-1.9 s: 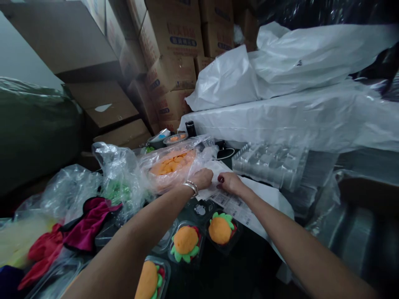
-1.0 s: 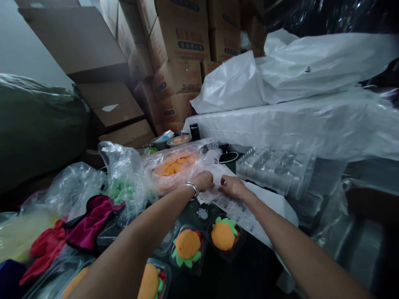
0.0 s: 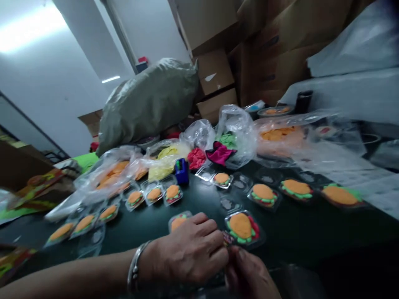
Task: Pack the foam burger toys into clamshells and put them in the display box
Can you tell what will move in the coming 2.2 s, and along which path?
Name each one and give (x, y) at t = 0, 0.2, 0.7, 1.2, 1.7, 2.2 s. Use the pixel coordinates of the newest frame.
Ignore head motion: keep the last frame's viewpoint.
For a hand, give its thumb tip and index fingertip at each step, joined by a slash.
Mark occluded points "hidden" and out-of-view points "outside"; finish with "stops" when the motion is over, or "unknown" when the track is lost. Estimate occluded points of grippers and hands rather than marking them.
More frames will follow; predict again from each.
foam burger in labeled clear clamshell: (180, 222) (180, 222) (180, 222) (176, 242) stops
small burger logo sticker: (227, 240) (193, 271) (156, 282) (166, 236) (169, 239) (174, 235)
left hand: (228, 259)/(216, 259) outside (156, 273)/(153, 277) (153, 240)/(165, 237) (160, 237)/(170, 239) (169, 235)/(173, 236)
right hand: (231, 252)/(223, 279) (189, 277)/(190, 296) (156, 291)/outside (179, 260)/(177, 221) stops

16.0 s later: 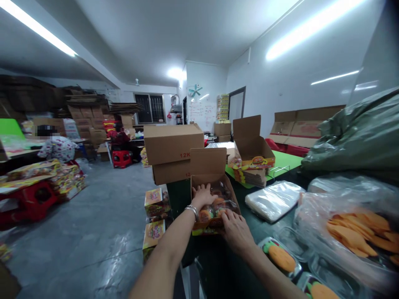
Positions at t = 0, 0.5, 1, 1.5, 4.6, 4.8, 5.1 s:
left hand: (216, 195)/(208, 185) (215, 213)/(214, 193) (216, 210)/(217, 191) outside (213, 204)/(215, 196) (203, 213)/(208, 208) (204, 213)/(204, 216)
right hand: (221, 229)/(219, 215) (221, 230)/(220, 217) outside unknown

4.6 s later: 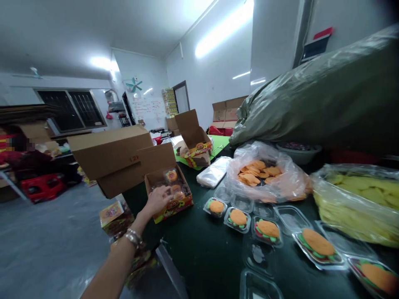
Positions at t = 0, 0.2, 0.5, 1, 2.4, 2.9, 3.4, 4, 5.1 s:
left hand: (169, 195)/(170, 188) (162, 206)/(166, 200) (163, 206)/(164, 208) (162, 203)/(162, 205) (161, 215)/(161, 216) (162, 211)/(162, 208) outside unknown

